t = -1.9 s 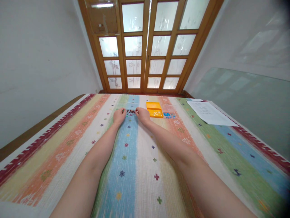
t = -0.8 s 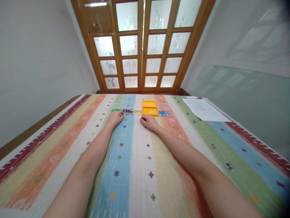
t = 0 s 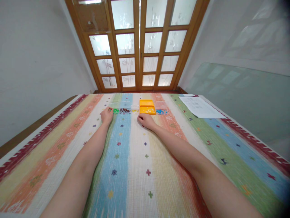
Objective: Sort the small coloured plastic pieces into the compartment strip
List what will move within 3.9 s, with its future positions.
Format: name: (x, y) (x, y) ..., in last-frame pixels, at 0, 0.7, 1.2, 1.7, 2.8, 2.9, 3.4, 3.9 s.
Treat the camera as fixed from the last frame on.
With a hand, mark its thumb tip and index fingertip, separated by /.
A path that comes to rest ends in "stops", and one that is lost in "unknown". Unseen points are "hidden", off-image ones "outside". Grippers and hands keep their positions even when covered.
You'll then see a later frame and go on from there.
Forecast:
left hand: (112, 110)/(112, 110) (117, 110)/(116, 103) (116, 110)/(116, 109) (119, 107)/(119, 105) (128, 111)/(128, 110) (129, 110)/(130, 107) (133, 116)/(135, 112) (133, 110)/(134, 110)
right hand: (139, 119)/(139, 121) (138, 118)/(138, 121) (138, 118)/(138, 120) (138, 119)/(138, 120) (137, 119)/(138, 121) (138, 119)/(137, 120) (138, 118)/(138, 119) (159, 106)/(158, 102)

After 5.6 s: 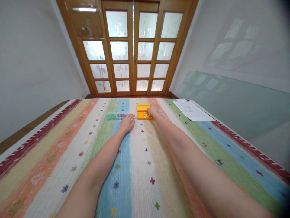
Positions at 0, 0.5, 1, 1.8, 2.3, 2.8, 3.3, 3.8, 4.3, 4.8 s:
clear box of green pieces: (111, 116) (111, 116) (111, 116) (111, 116) (112, 115) (113, 115) (113, 115) (114, 114) (127, 113) (135, 113)
clear box of dark red pieces: (121, 116) (121, 116) (121, 116) (121, 116) (121, 116) (121, 116) (124, 116) (124, 116) (138, 113) (144, 113)
small clear box of yellow pieces: hidden hidden hidden (134, 115) (134, 115) (134, 115) (134, 115) (135, 115) (148, 113) (154, 113)
yellow hinged box: (144, 113) (146, 114) (147, 115) (144, 114) (146, 115) (146, 115) (147, 114) (147, 114) (160, 113) (165, 112)
clear hinged box for blue pieces: (163, 116) (163, 116) (163, 116) (163, 116) (161, 117) (160, 117) (162, 116) (162, 115) (177, 115) hidden
bunch of small blue pieces: (163, 117) (163, 117) (163, 117) (163, 117) (160, 118) (159, 117) (162, 116) (162, 116) (177, 116) hidden
left hand: (134, 120)/(135, 116) (135, 122)/(136, 117) (135, 123)/(137, 116) (128, 116)/(128, 113) (114, 115)/(110, 112) (115, 115)/(112, 112) (117, 115)/(112, 112) (117, 115)/(115, 112) (132, 115)/(129, 111) (139, 115)/(136, 110)

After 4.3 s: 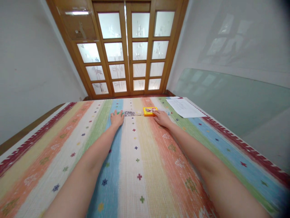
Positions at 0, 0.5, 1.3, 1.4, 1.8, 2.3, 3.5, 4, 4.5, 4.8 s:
clear box of green pieces: (119, 113) (127, 113) stops
clear box of dark red pieces: (130, 113) (136, 113) stops
small clear box of yellow pieces: (139, 113) (145, 112) stops
left hand: (124, 115)/(122, 111) (131, 115)/(128, 110) (131, 114)/(129, 109) (131, 114)/(128, 109) (131, 117)/(131, 111) (133, 118)/(134, 114) (130, 126)/(133, 123) (132, 130)/(131, 122) stops
right hand: (155, 118)/(152, 113) (161, 114)/(159, 112) (159, 113)/(159, 111) (159, 113)/(159, 111) (165, 110)/(164, 109) (168, 111)/(167, 109) unknown

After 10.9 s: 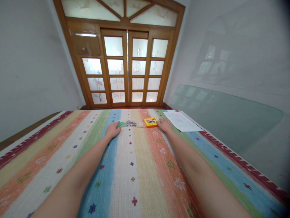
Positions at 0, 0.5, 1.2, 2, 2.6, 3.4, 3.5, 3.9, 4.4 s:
clear box of green pieces: (121, 124) (118, 127) (116, 128) (107, 128) (102, 126) stops
clear box of dark red pieces: (131, 124) (129, 130) (133, 130) hidden hidden (113, 127) stops
small clear box of yellow pieces: (141, 125) (139, 136) (141, 135) (131, 133) (125, 129) hidden hidden hidden hidden
yellow hinged box: (151, 122) (144, 126) (144, 127) (144, 127) (137, 126) (136, 124) stops
clear hinged box for blue pieces: hidden hidden hidden hidden hidden (150, 127) (151, 126) (152, 123) (136, 132)
bunch of small blue pieces: hidden hidden hidden hidden hidden (150, 128) (150, 127) (152, 124) (136, 132)
left hand: (120, 127)/(119, 122) (113, 131)/(114, 128) (137, 135)/(136, 127) (131, 130)/(126, 125) (124, 125)/(121, 122) (129, 133)/(131, 127) (131, 136)/(133, 129) (132, 133)/(134, 127) (130, 130)/(134, 124)
right hand: (157, 121)/(160, 119) (151, 126)/(154, 123) (149, 127)/(152, 122) (150, 126)/(153, 124) (143, 126)/(147, 123) (149, 129)/(150, 124) (150, 128)/(151, 124) (152, 125)/(154, 121) (137, 136)/(135, 129)

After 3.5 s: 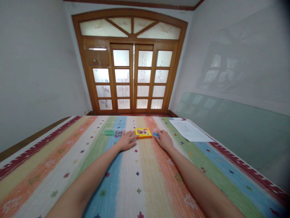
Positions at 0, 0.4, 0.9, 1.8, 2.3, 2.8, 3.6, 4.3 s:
clear hinged box for blue pieces: (156, 134) (158, 132) (142, 140) (129, 145) (132, 144) (130, 141) (130, 142) (128, 138)
bunch of small blue pieces: (156, 135) (158, 132) (142, 140) (128, 146) (132, 145) (130, 143) (128, 151) (128, 151)
left hand: (136, 143)/(138, 137) (137, 140)/(139, 134) (135, 138)/(140, 132) (130, 152)/(132, 138) (130, 146)/(129, 133) (127, 143)/(128, 133) (125, 147)/(128, 136) (127, 140)/(125, 132)
right hand: (155, 137)/(156, 132) (158, 133)/(160, 129) (142, 144)/(140, 136) (132, 148)/(131, 144) (136, 141)/(133, 141) (137, 139)/(135, 138) (135, 144)/(132, 136) (132, 148)/(128, 138)

